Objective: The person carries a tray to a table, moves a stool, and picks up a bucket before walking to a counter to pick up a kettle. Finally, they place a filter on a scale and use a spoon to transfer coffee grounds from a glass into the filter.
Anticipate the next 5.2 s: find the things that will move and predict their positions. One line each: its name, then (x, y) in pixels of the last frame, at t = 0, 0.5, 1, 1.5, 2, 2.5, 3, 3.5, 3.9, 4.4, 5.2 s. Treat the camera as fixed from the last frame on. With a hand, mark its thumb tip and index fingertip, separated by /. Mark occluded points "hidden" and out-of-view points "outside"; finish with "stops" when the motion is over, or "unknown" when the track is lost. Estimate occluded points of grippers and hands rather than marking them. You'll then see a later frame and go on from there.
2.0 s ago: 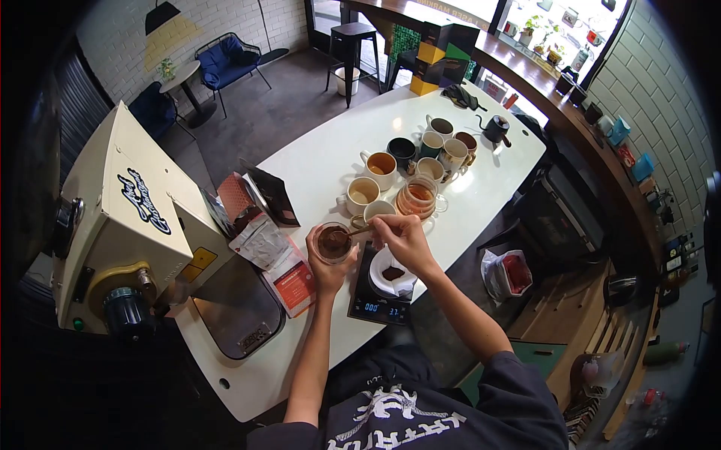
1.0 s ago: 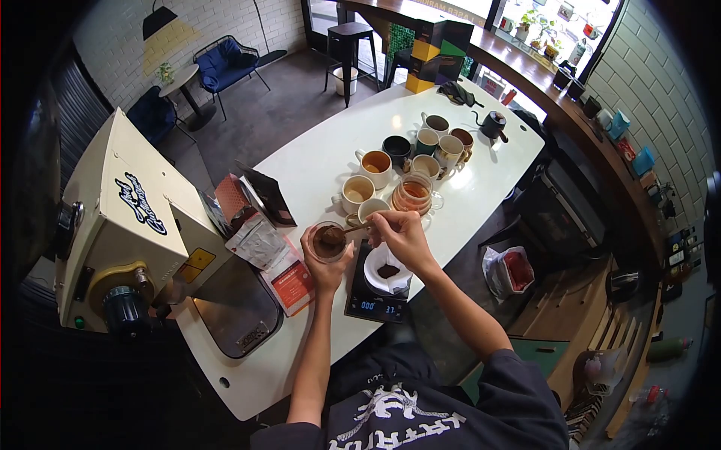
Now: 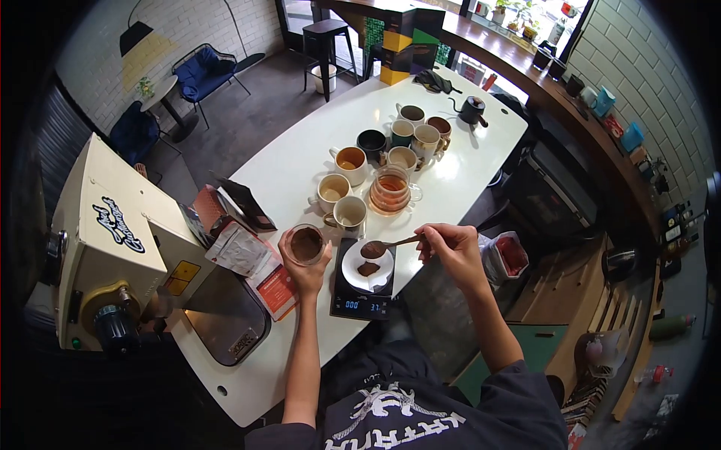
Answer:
metal spoon: (393, 244) (389, 249) (392, 251) (392, 248) (393, 247) (387, 256) (347, 234) (314, 233) (308, 238) (306, 236) (321, 232)
right hand: (426, 228)/(416, 233) (416, 240)/(406, 242) (417, 240)/(408, 242) (419, 237)/(409, 239) (420, 236)/(412, 239) (410, 251)/(403, 247) (377, 227)/(368, 225) (330, 237)/(323, 228) (335, 251)/(317, 237) (323, 245)/(313, 236) (334, 216)/(331, 222)

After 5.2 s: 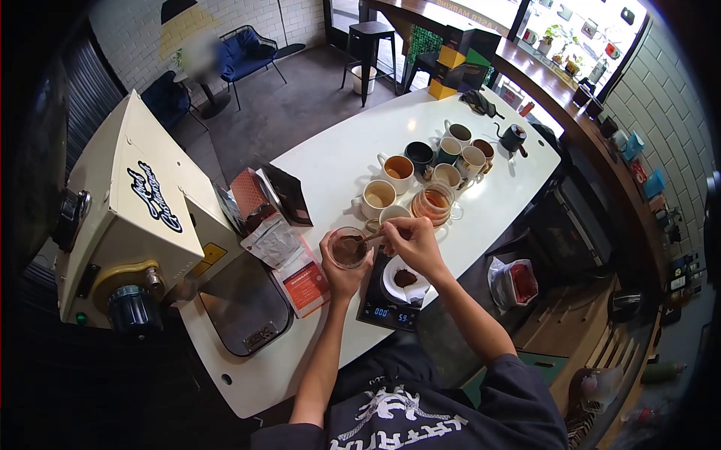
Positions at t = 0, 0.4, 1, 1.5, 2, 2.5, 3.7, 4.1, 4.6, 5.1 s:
metal spoon: (370, 237) (373, 236) (375, 238) (375, 246) (381, 238) (431, 260) (438, 263) (439, 259) (434, 244) (372, 241)
right hand: (386, 224)/(380, 229) (393, 225)/(385, 226) (398, 227)/(390, 228) (395, 233)/(388, 238) (406, 224)/(398, 230) (466, 247)/(455, 250) (465, 261)/(457, 258) (464, 259)/(457, 256) (474, 233)/(462, 235) (388, 241)/(385, 234)

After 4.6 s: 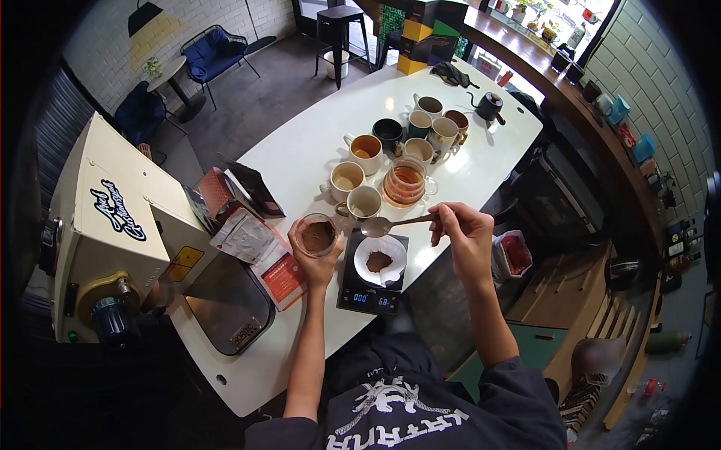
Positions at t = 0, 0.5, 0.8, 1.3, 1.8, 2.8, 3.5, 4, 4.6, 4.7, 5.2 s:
metal spoon: (399, 223) (332, 226) (318, 229) (328, 234) (337, 227) (345, 224) (402, 248) (382, 225) (331, 224) (331, 223) (340, 209)
right hand: (441, 208)/(429, 211) (349, 224)/(345, 217) (337, 237)/(330, 225) (339, 223)/(342, 222) (351, 211)/(349, 214) (379, 196)/(370, 208) (424, 258)/(421, 250) (423, 218)/(414, 217) (344, 224)/(339, 216) (341, 225)/(336, 217) (366, 201)/(359, 201)

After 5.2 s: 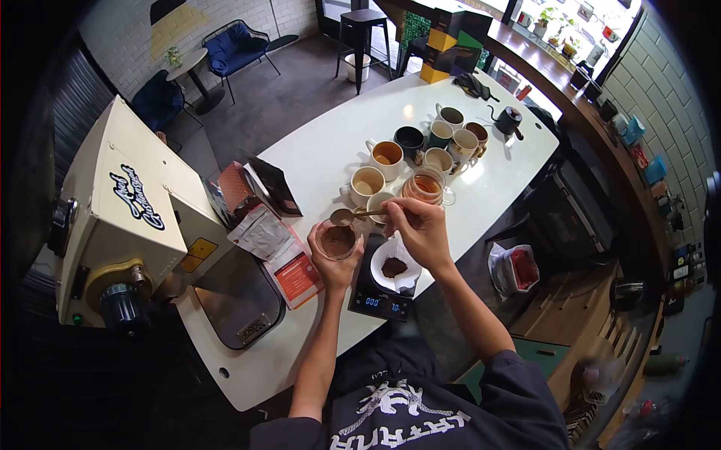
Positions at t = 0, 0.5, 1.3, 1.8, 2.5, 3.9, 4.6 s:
small glass of coffee grounds: (337, 240) (314, 257) (272, 319) (237, 298) (210, 268) (218, 272) (218, 272)
metal spoon: (363, 214) (329, 251) (255, 324) (233, 295) hidden hidden hidden
left hand: (362, 240)/(324, 222) (340, 259)/(298, 238) (297, 326)/(247, 304) (253, 299)/(218, 286) (226, 261)/(199, 260) (362, 290)/(349, 278) (359, 281)/(353, 271)
right hand: (389, 208)/(382, 207) (358, 251)/(349, 242) (268, 324)/(259, 319) (262, 308)/(251, 290) (321, 266)/(315, 260) (442, 248)/(437, 247) (439, 285)/(438, 278)

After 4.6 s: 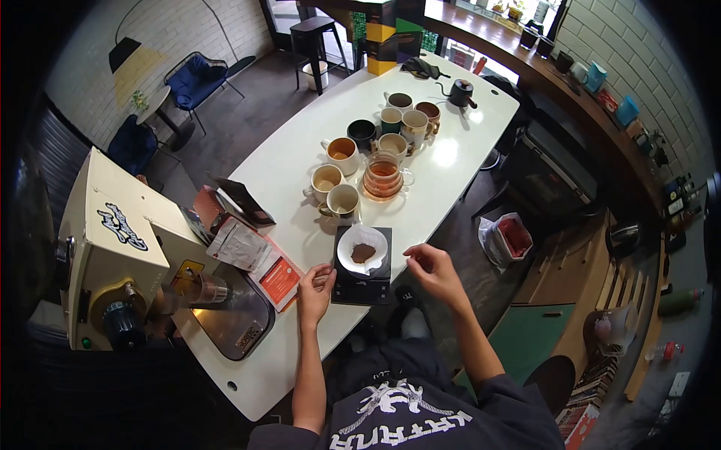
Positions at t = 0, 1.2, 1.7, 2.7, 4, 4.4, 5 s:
white dripper with paper filter: (363, 250) (405, 222) (409, 204) stops
black digital scale: (362, 271) (362, 256) (364, 255) (254, 355) (229, 313) stops
left hand: (335, 273)/(329, 265) (387, 280)/(337, 251) (389, 274)/(340, 238) (283, 360)/(227, 367) (248, 313)/(204, 319) (244, 302)/(201, 312) (241, 300)/(201, 310)
right hand: (408, 261)/(406, 255) (393, 239)/(412, 213) (398, 221)/(417, 200) (249, 310)/(241, 284) (200, 306)/(194, 275) (197, 311)/(188, 278) (194, 313)/(186, 277)

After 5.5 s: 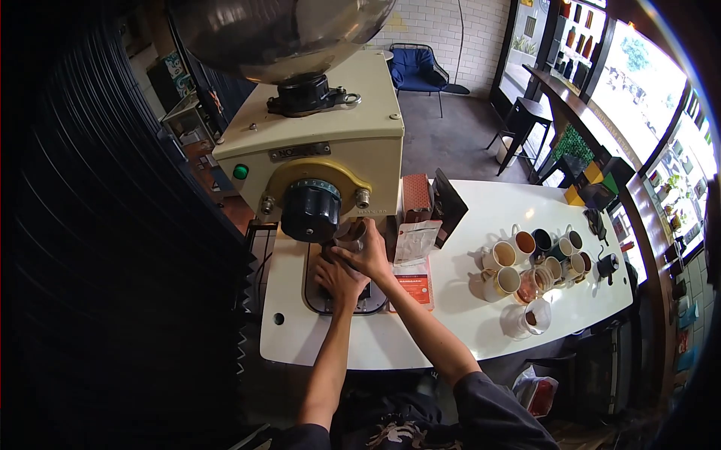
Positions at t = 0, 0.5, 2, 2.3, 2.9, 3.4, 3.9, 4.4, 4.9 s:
white dripper with paper filter: (535, 316) (535, 316) (535, 316) (535, 316) (533, 317) (562, 281) (560, 281) (556, 283) (553, 283)
ribbed glass coffee server: (533, 285) (533, 285) (533, 285) (533, 285) (533, 285) (535, 290) (540, 300) stops
left hand: (365, 271)/(331, 249) (370, 275)/(326, 249) (463, 328)/(462, 318) (516, 341)/(518, 319) (530, 334)/(522, 307) (561, 300)/(552, 272) (559, 298)/(551, 269) (551, 301)/(548, 277) (546, 303)/(541, 280)
right hand: (334, 248)/(358, 221) (369, 265)/(392, 233) (518, 329)/(525, 314) (554, 340)/(571, 320) (558, 317)/(560, 302) (545, 306)/(542, 311) (556, 309)/(553, 313) stops

